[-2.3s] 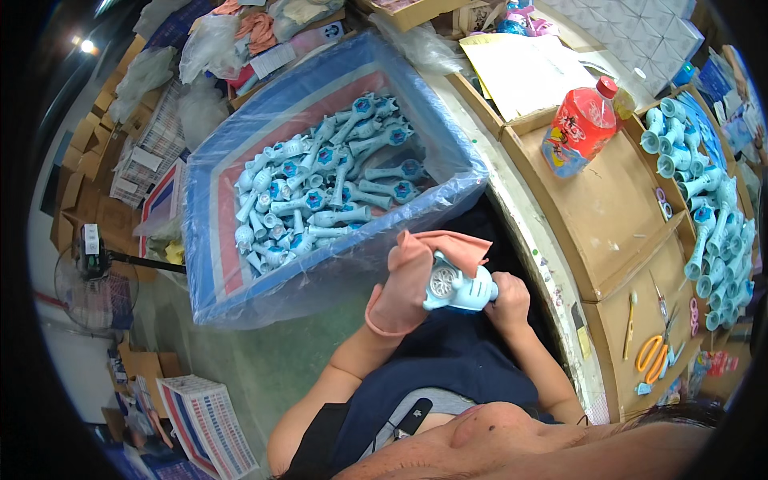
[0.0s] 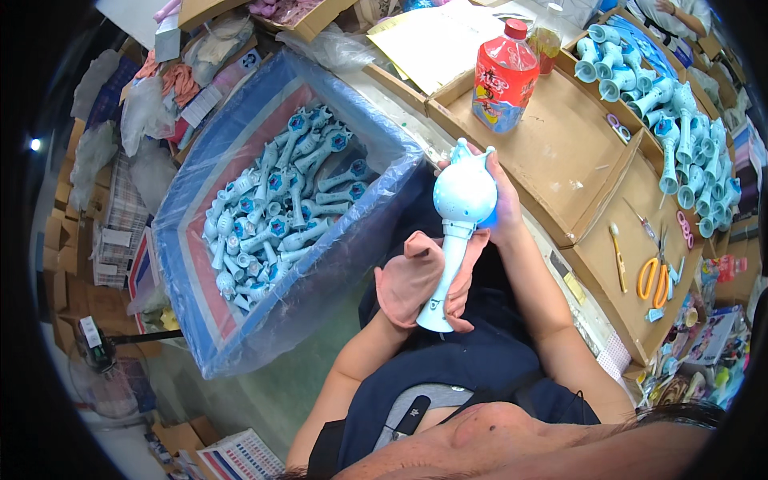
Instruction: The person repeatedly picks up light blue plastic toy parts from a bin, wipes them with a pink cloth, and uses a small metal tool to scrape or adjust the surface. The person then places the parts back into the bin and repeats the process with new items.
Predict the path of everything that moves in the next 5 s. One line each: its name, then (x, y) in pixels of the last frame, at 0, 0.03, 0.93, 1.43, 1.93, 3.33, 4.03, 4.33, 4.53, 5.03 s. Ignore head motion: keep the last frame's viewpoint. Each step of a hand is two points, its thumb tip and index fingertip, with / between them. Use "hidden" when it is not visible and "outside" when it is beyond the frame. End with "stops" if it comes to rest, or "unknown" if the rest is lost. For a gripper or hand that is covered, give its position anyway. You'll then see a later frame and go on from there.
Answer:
light blue toy wand: (460, 222) (460, 222) (459, 239) (464, 234) (463, 233) (496, 257) (507, 268) (496, 270) stops
pink cloth: (415, 282) (415, 282) (424, 274) (426, 272) (426, 267) (457, 268) (471, 259) (462, 259) stops
small metal scraper blade: (559, 260) (559, 260) (559, 260) (559, 260) (559, 260) (553, 277) (576, 242) (567, 224) (565, 223) (568, 216)
left hand: (443, 245)/(475, 255) (444, 246)/(476, 254) (451, 223)/(483, 259) (481, 256)/(462, 260) (473, 252)/(468, 256) (509, 275)/(502, 227) (512, 237)/(532, 263) (518, 272)/(522, 257) (513, 257)/(523, 258) (507, 257)/(517, 261)
right hand: (494, 152)/(457, 145) (492, 153)/(459, 146) (491, 171)/(476, 157) (476, 171)/(483, 163) (469, 172)/(487, 161) (546, 309)/(558, 290) (578, 258)/(583, 252) (563, 238)/(569, 232) stops

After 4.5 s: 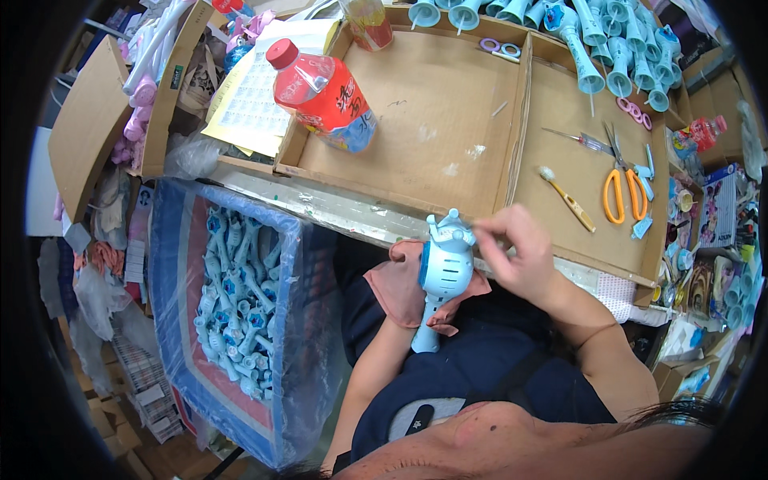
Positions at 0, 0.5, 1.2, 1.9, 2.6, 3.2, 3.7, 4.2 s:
light blue toy wand: (443, 278) (446, 278) (444, 278) (441, 276) (437, 274) (378, 257) (352, 256) (389, 277)
pink cloth: (402, 288) (404, 289) (403, 288) (402, 285) (400, 285) (376, 289) (353, 292) (380, 321)
small metal scraper blade: (470, 223) (469, 216) (465, 232) (461, 228) (455, 217) (495, 234) (502, 253) (500, 260)
left hand: (449, 261)/(466, 249) (444, 263)/(461, 254) (442, 265)/(456, 256) (454, 270)/(456, 251) (416, 256)/(463, 248) (329, 245)/(413, 242) (298, 255)/(369, 225) (401, 288)/(393, 262)
right hand: (481, 229)/(485, 223) (487, 230)/(491, 225) (482, 238)/(486, 233) (474, 232)/(479, 228) (471, 228)/(477, 223) (510, 239)/(513, 236) (506, 258)/(509, 248) (409, 257)/(408, 221)

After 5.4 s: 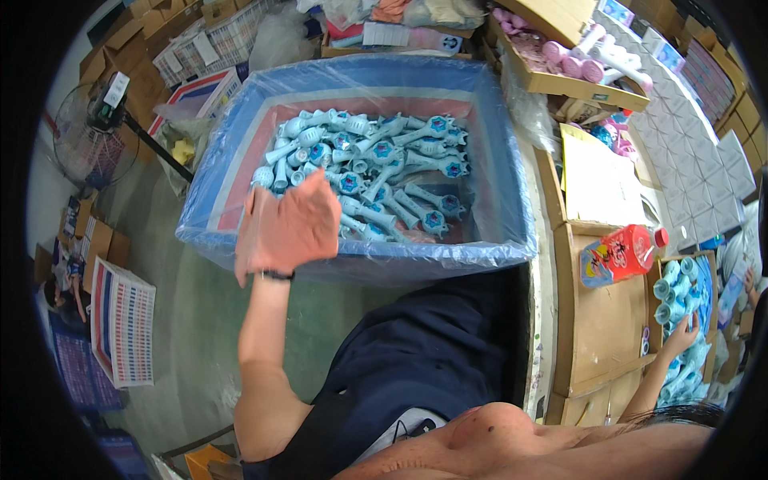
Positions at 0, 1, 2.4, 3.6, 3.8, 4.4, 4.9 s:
light blue toy wand: hidden hidden (461, 263) (463, 288) (460, 320) (463, 324) (478, 324)
pink cloth: (290, 226) (315, 187) (427, 254) (433, 286) (444, 270) (447, 269) (452, 282)
left hand: (292, 187)/(312, 182) (347, 169)/(334, 167) (487, 248)/(483, 244) (445, 233)/(489, 255) (493, 282)/(492, 280) (489, 252)/(485, 271) (482, 276)/(499, 269)
right hand: (688, 315)/(692, 313) (370, 245)/(380, 243) (439, 313)/(455, 307) (432, 345)/(447, 335) (441, 373)/(456, 365) (451, 382)/(466, 374) (451, 361)/(467, 354)

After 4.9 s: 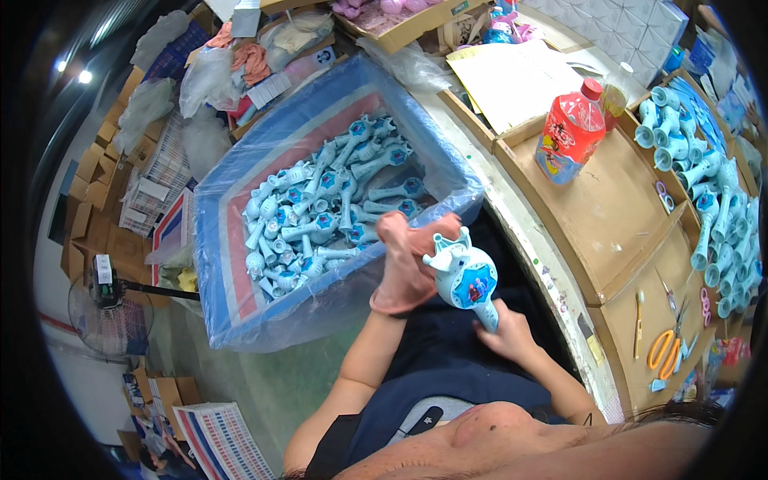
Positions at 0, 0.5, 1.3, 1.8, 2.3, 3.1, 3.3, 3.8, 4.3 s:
light blue toy wand: (469, 283) (479, 292) (457, 259) (445, 249) (461, 255) stops
pink cloth: (407, 264) (425, 299) (427, 294) (428, 291) (426, 298) (430, 302) (429, 300) stops
small metal scraper blade: (586, 325) (586, 325) (586, 325) (586, 325) (489, 269) (475, 269) (478, 267) (481, 266) (493, 260)
left hand: (428, 244)/(447, 226) (426, 249)/(479, 253) (442, 278)/(466, 259) (434, 258)/(475, 251) (463, 274)/(466, 264) (475, 271)/(457, 250) (475, 272)/(461, 254) (478, 282)/(474, 268) (448, 258)/(471, 273)
right hand: (475, 326)/(487, 312) (482, 293)/(492, 284) (446, 320)/(453, 302) (448, 338)/(449, 326) (478, 270)/(489, 263) (478, 261)/(476, 259) (482, 258)/(479, 257) (484, 262)/(487, 264) (495, 257)/(495, 255)

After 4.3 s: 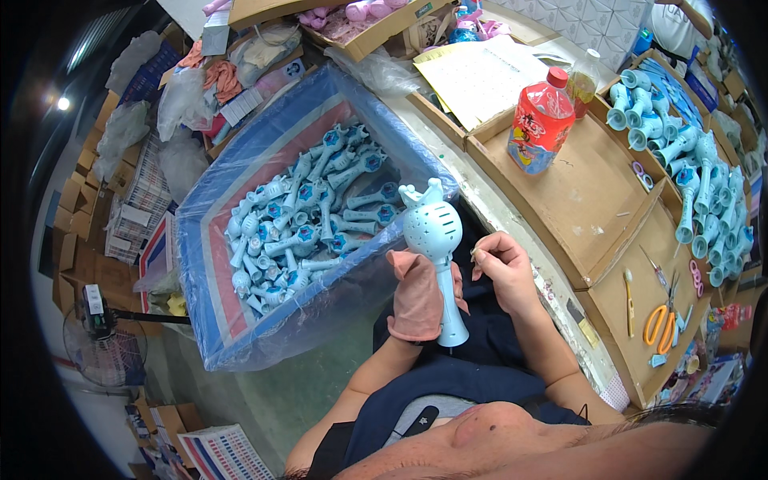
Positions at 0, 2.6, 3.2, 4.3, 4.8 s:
light blue toy wand: (438, 252) (489, 251) (496, 246) (516, 222) (445, 268)
pink cloth: (416, 296) (447, 328) (456, 326) (444, 298) (399, 280)
small metal scraper blade: (474, 256) (575, 310) stops
left hand: (429, 258)/(453, 271) (483, 325)/(499, 318) (503, 307)/(501, 322) (448, 253)/(488, 278) (390, 228)/(426, 217)
right hand: (475, 252)/(475, 251) (498, 227)/(508, 177) (546, 209)/(478, 203) (525, 219)/(499, 221) (461, 305)/(473, 253)

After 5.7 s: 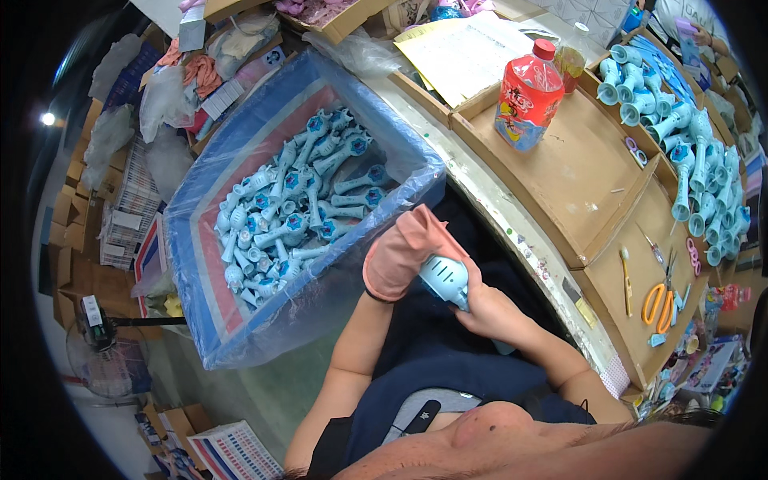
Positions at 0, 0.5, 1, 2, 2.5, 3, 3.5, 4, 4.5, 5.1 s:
light blue toy wand: (448, 282) (451, 272) (471, 291) (457, 271) (480, 245) (536, 272) (541, 275) (542, 275) (540, 276) (534, 276)
pink cloth: (406, 251) (389, 243) (415, 289) (404, 273) (441, 279) (492, 282) (502, 288) (504, 286) (502, 288) (496, 289)
small metal scraper blade: (571, 289) (571, 289) (571, 289) (571, 289) (571, 289) (554, 319) (580, 253) stops
left hand: (437, 237)/(444, 233) (386, 207)/(410, 211) (457, 274)/(476, 236) (421, 234)/(447, 246) (484, 253)/(471, 236) (528, 270)/(531, 249) (536, 270)/(539, 244) (535, 266)/(540, 243) (537, 269)/(540, 244) (535, 273)/(534, 246)
right hand: (456, 308)/(465, 252) (456, 305)/(464, 248) (447, 283)/(458, 253) (458, 267)/(471, 244) (478, 290)/(505, 246) (555, 337)/(565, 324) (584, 265)/(590, 264) stops

